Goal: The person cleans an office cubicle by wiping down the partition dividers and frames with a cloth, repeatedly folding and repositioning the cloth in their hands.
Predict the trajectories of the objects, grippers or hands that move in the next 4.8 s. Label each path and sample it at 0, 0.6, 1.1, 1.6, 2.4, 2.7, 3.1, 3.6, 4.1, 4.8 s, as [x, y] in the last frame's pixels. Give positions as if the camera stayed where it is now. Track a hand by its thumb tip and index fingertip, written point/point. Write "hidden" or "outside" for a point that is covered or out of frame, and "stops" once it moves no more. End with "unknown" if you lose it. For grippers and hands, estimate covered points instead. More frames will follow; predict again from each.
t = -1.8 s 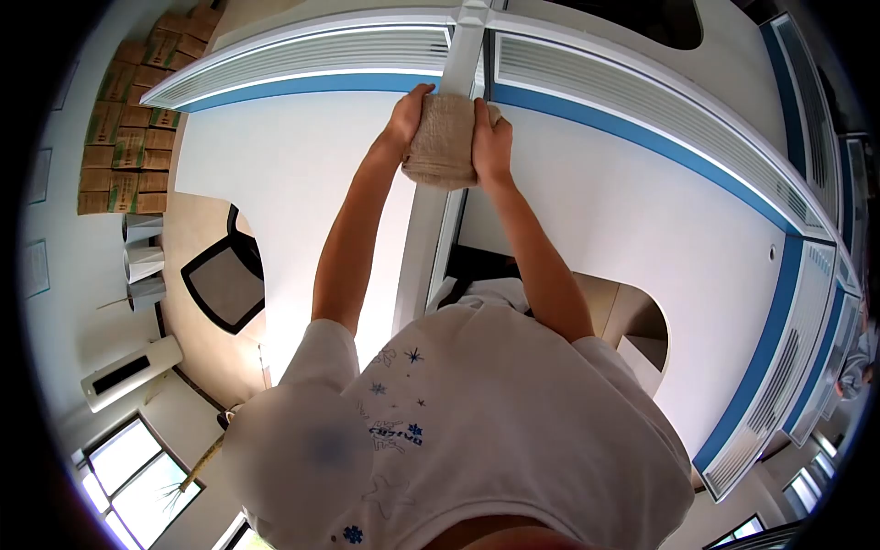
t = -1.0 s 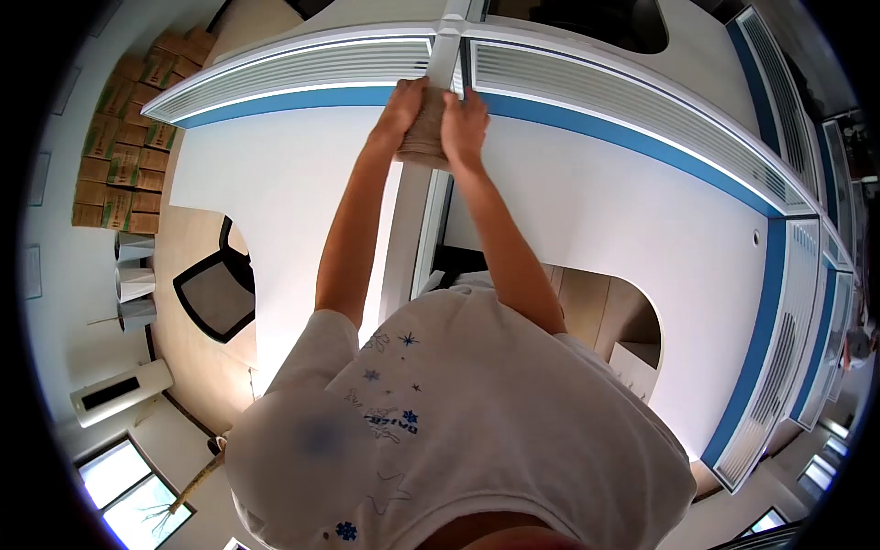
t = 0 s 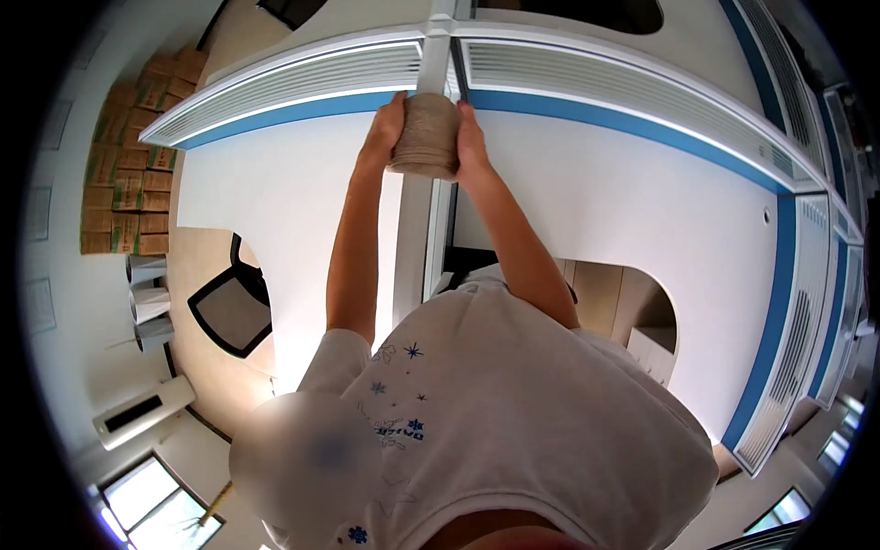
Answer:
folded beige cloth: [426, 135] [426, 111] [427, 131] [426, 124] [426, 116] [427, 119] [425, 126] [430, 89] [423, 126] [425, 136]
left hand: [402, 91]/[412, 105] [405, 76]/[422, 84] [398, 98]/[419, 103] [399, 89]/[419, 97] [400, 78]/[415, 90] [401, 81]/[422, 87] [402, 85]/[422, 91] [401, 59]/[415, 69] [398, 89]/[414, 97] [397, 101]/[419, 107]
right hand: [462, 101]/[445, 111] [454, 73]/[454, 87] [460, 97]/[453, 112] [457, 92]/[452, 103] [458, 80]/[451, 94] [461, 86]/[458, 100] [458, 89]/[456, 105] [463, 60]/[466, 79] [460, 85]/[452, 101] [459, 103]/[457, 117]

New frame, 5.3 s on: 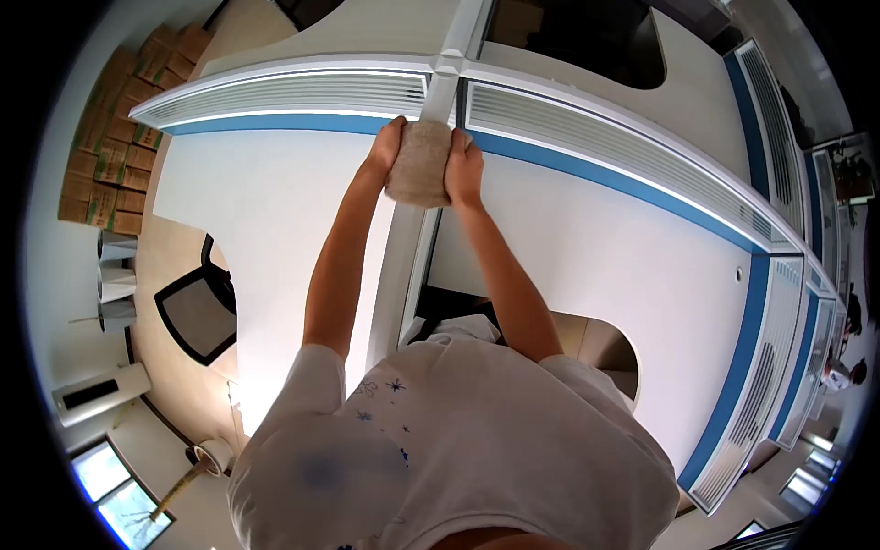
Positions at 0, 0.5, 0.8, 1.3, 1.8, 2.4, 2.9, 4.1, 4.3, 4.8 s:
folded beige cloth: [421, 164] [416, 196] [409, 216] [431, 148] [415, 211] [435, 134] [420, 191] [416, 188] [425, 152] [423, 164]
left hand: [401, 119]/[413, 133] [390, 148]/[410, 161] [383, 163]/[401, 177] [403, 105]/[415, 120] [387, 162]/[403, 174] [414, 92]/[413, 103] [390, 142]/[401, 156] [389, 135]/[400, 148] [401, 105]/[402, 116] [395, 114]/[405, 127]
right hand: [460, 130]/[449, 140] [456, 169]/[449, 181] [448, 175]/[441, 188] [464, 116]/[456, 130] [452, 176]/[444, 185] [464, 101]/[458, 115] [457, 160]/[445, 171] [457, 155]/[446, 162] [461, 120]/[455, 132] [466, 142]/[457, 154]

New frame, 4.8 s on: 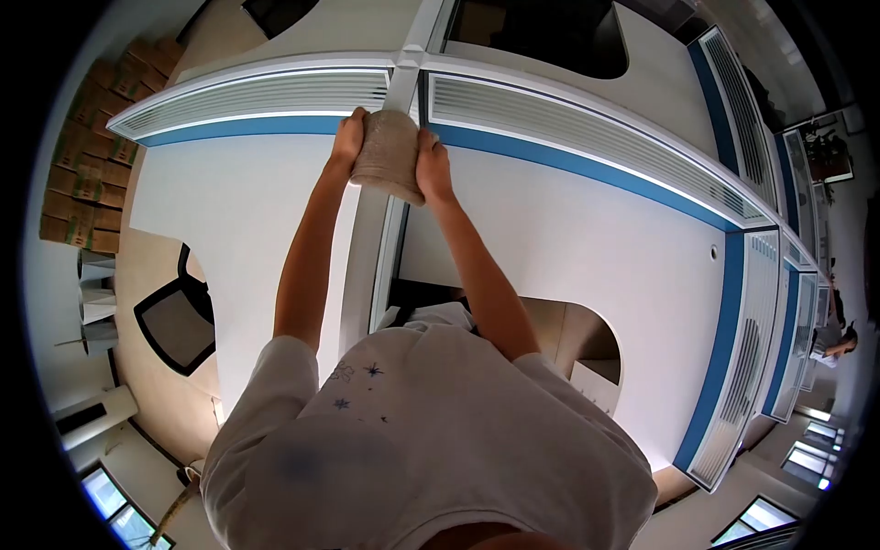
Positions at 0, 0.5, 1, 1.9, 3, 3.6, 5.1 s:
folded beige cloth: [388, 154] [392, 127] [384, 175] [385, 156] [394, 114] [387, 148] [392, 131]
left hand: [359, 108]/[370, 121] [369, 94]/[371, 97] [354, 127]/[367, 140] [364, 115]/[368, 122] [373, 79]/[386, 90] [360, 109]/[378, 118] [366, 97]/[383, 105]
right hand: [426, 128]/[419, 142] [428, 96]/[420, 110] [422, 148]/[412, 159] [420, 124]/[409, 136] [417, 73]/[416, 92] [411, 112]/[417, 133] [411, 91]/[410, 112]

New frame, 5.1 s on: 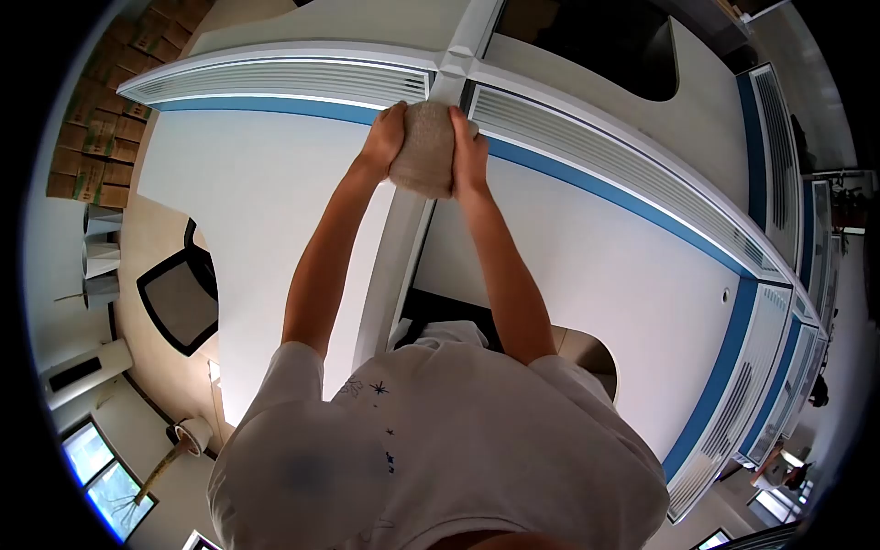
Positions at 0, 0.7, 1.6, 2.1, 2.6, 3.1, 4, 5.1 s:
folded beige cloth: [426, 148] [414, 186] [432, 137] [415, 182] [433, 145] [417, 186] [413, 205] [432, 148]
left hand: [401, 104]/[419, 114] [386, 134]/[408, 144] [400, 94]/[416, 106] [418, 127]/[416, 136] [432, 99]/[424, 110] [413, 134]/[410, 132] [403, 156]/[408, 160] [421, 100]/[417, 115]
right hand: [454, 109]/[449, 126] [446, 152]/[444, 166] [463, 107]/[465, 125] [435, 143]/[438, 150] [454, 114]/[461, 127] [437, 144]/[440, 152] [438, 170]/[424, 179] [450, 116]/[464, 127]

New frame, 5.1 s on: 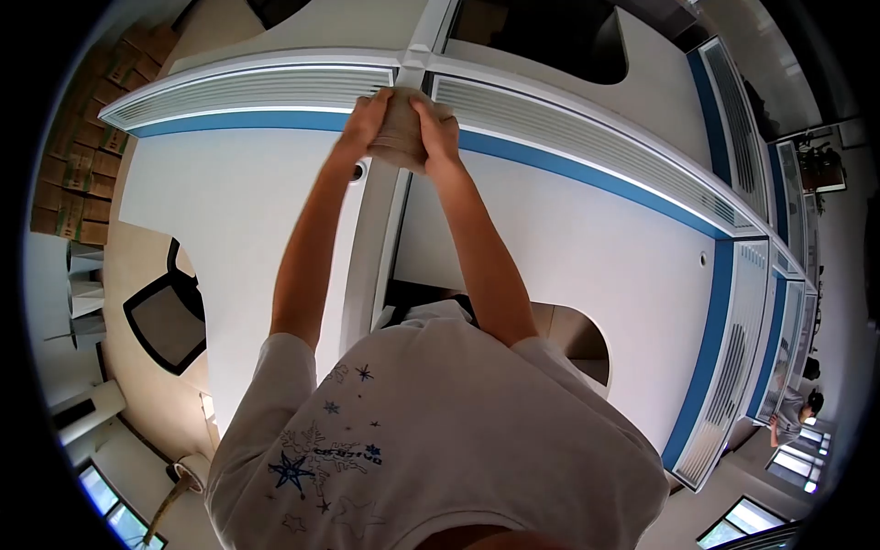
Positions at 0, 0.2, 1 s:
folded beige cloth: [400, 132] [397, 130] [391, 161]
left hand: [388, 89]/[385, 107] [390, 86]/[388, 105] [380, 116]/[374, 123]
right hand: [414, 99]/[427, 112] [413, 91]/[423, 101] [413, 128]/[405, 144]

